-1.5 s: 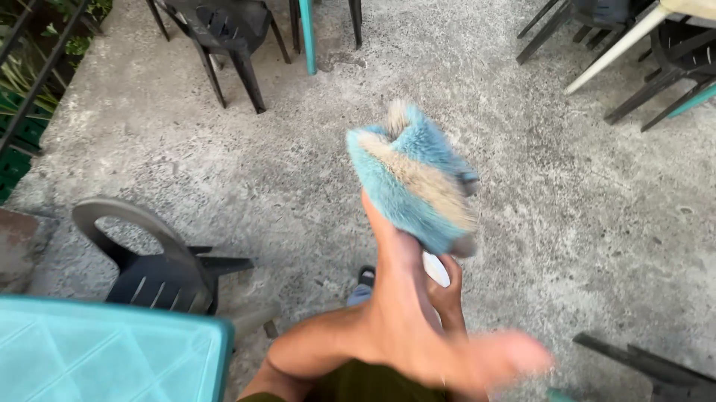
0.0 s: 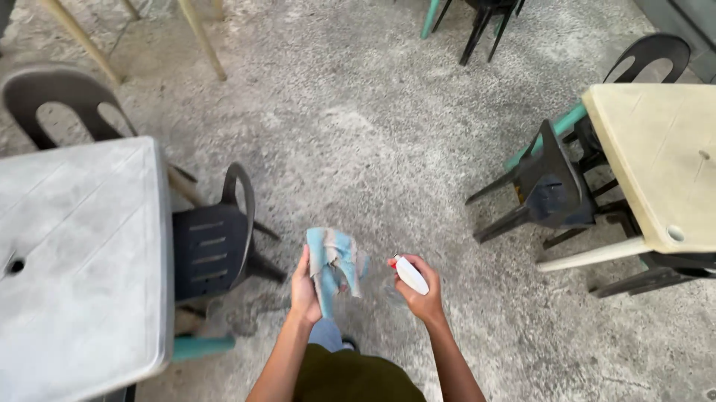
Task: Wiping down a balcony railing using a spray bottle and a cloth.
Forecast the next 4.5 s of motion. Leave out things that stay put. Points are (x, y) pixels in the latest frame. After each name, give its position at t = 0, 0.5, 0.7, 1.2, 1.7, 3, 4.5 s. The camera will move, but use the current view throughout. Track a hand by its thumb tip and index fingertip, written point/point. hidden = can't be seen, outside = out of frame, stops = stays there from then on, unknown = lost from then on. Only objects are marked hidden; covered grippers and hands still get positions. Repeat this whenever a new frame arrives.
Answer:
blue and beige cloth: (335, 264) (310, 101) (295, 51) (223, 1) outside outside outside
clear spray bottle with white and red trigger head: (408, 277) (372, 112) (363, 67) outside outside outside outside
left hand: (307, 245)/(330, 249) (288, 80)/(312, 86) (275, 37)/(291, 39) (200, 1)/outside outside outside outside
right hand: (394, 283)/(393, 264) (360, 111)/(367, 101) (359, 68)/(359, 56) outside outside outside outside

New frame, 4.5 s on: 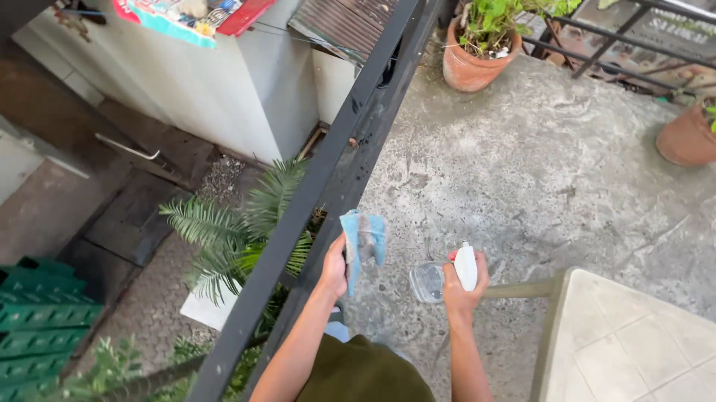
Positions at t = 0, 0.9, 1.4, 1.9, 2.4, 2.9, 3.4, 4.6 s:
blue and beige cloth: (362, 243) (440, 112) (450, 58) outside outside outside outside outside
clear spray bottle with white and red trigger head: (450, 274) (498, 122) (506, 59) outside outside outside outside outside
left hand: (346, 232)/(359, 231) (427, 97)/(439, 103) (437, 47)/(448, 50) outside outside outside outside outside
right hand: (446, 267)/(452, 257) (489, 125)/(492, 107) (500, 60)/(503, 49) outside outside outside outside outside

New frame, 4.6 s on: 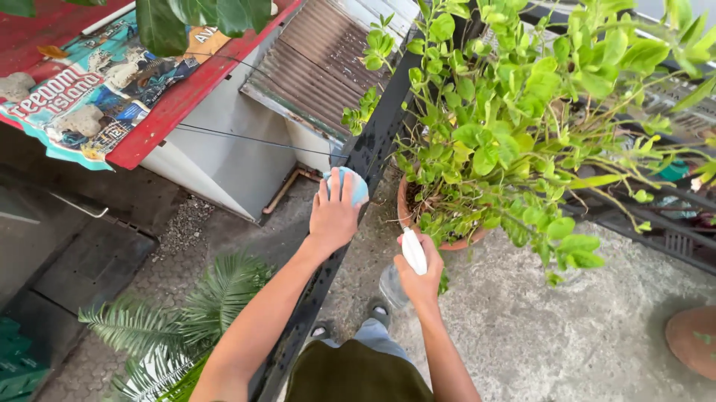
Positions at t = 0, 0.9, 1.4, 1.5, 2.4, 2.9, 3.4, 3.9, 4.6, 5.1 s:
blue and beige cloth: (347, 186) (351, 184) (395, 87) (394, 103) (391, 92) (348, 185) (383, 121) (373, 142) (378, 125) (334, 213)
clear spray bottle with white and red trigger head: (407, 261) (421, 230) (417, 213) (415, 209) (422, 208) (423, 208) (421, 217) (425, 218) (407, 233) (389, 306)
left hand: (357, 205)/(347, 174) (363, 203)/(352, 173) (408, 111)/(403, 79) (398, 131)/(398, 94) (403, 109)/(397, 82) (356, 211)/(345, 175) (393, 135)/(376, 106) (378, 161)/(366, 130) (385, 140)/(372, 109) (341, 228)/(323, 198)
right hand: (398, 258)/(401, 243) (413, 230)/(410, 210) (412, 215)/(416, 193) (411, 211)/(415, 190) (416, 213)/(416, 188) (416, 215)/(416, 191) (413, 225)/(415, 201) (416, 225)/(418, 201) (399, 241)/(402, 217) (377, 314)/(374, 289)

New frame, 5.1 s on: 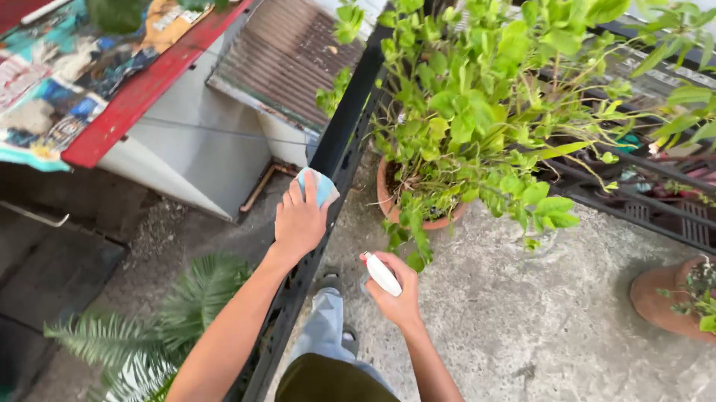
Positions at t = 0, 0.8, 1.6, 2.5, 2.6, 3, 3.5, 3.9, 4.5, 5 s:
blue and beige cloth: (318, 189) (247, 348) outside outside outside outside outside outside outside hidden
clear spray bottle with white and red trigger head: (380, 275) outside outside outside outside outside hidden hidden hidden hidden
left hand: (326, 205)/(305, 173) (264, 368)/(238, 336) outside outside outside unknown
right hand: (368, 285)/(364, 260) outside outside outside outside outside unknown

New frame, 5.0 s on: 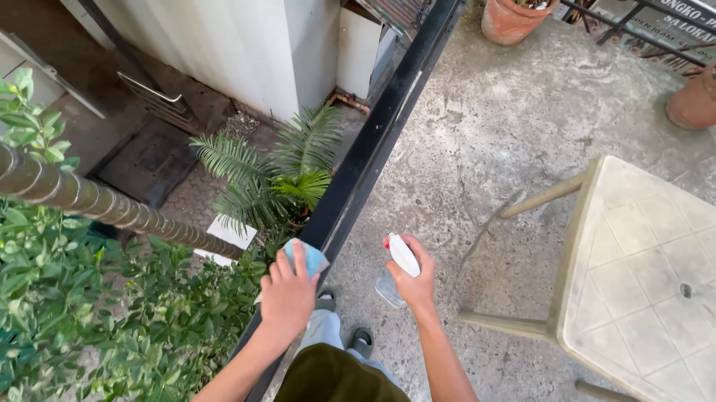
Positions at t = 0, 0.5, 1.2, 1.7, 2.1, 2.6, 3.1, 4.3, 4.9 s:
blue and beige cloth: (304, 259) (347, 152) (408, 79) (406, 86) (436, 19) outside (451, 5) outside outside
clear spray bottle with white and red trigger head: (398, 262) (405, 216) (445, 176) (456, 145) (460, 133) (451, 86) (489, 81) (495, 24) (511, 4)
left hand: (315, 276)/(291, 243) (362, 197)/(346, 161) (404, 111)/(389, 82) (385, 148)/(369, 118) (427, 76)/(412, 48) (416, 95)/(406, 66) (425, 81)/(406, 56) (465, 6)/outside (456, 18)/outside
right hand: (393, 267)/(392, 240) (397, 215)/(403, 194) (438, 180)/(437, 159) (450, 144)/(450, 134) (456, 135)/(454, 118) (442, 90)/(442, 72) (483, 85)/(479, 69) (489, 25)/(489, 10) (504, 8)/outside

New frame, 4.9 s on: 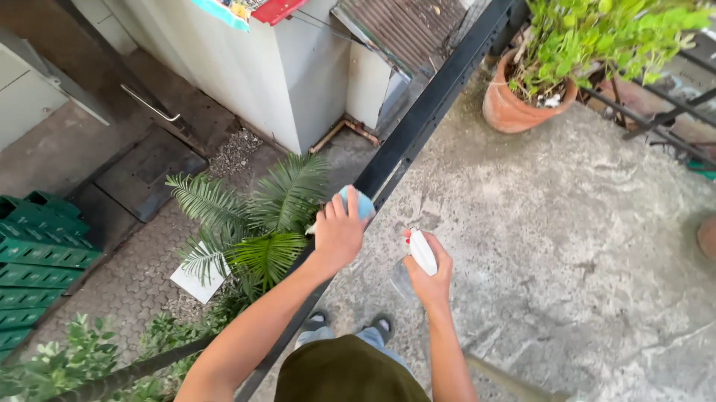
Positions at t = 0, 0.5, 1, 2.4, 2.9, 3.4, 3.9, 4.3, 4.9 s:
blue and beige cloth: (355, 207) (393, 187) (387, 170) (476, 71) (472, 28) (472, 28) (472, 28) (472, 28) (495, 13)
clear spray bottle with white and red trigger head: (417, 258) (463, 251) (448, 219) (509, 155) (510, 121) (500, 80) (496, 87) (498, 97) (512, 94)
left hand: (366, 220)/(349, 188) (377, 197)/(365, 169) (375, 207)/(362, 172) (428, 128)/(423, 94) (461, 94)/(439, 76) (477, 67)/(471, 49) (466, 72)/(466, 52) (464, 76)/(464, 55) (461, 89)/(461, 56)
right hand: (408, 260)/(406, 235) (454, 259)/(449, 238) (439, 217)/(439, 202) (498, 158)/(500, 137) (499, 120)/(504, 103) (472, 76)/(495, 63) (469, 84)/(492, 72) (486, 95)/(491, 81) (501, 95)/(505, 77)

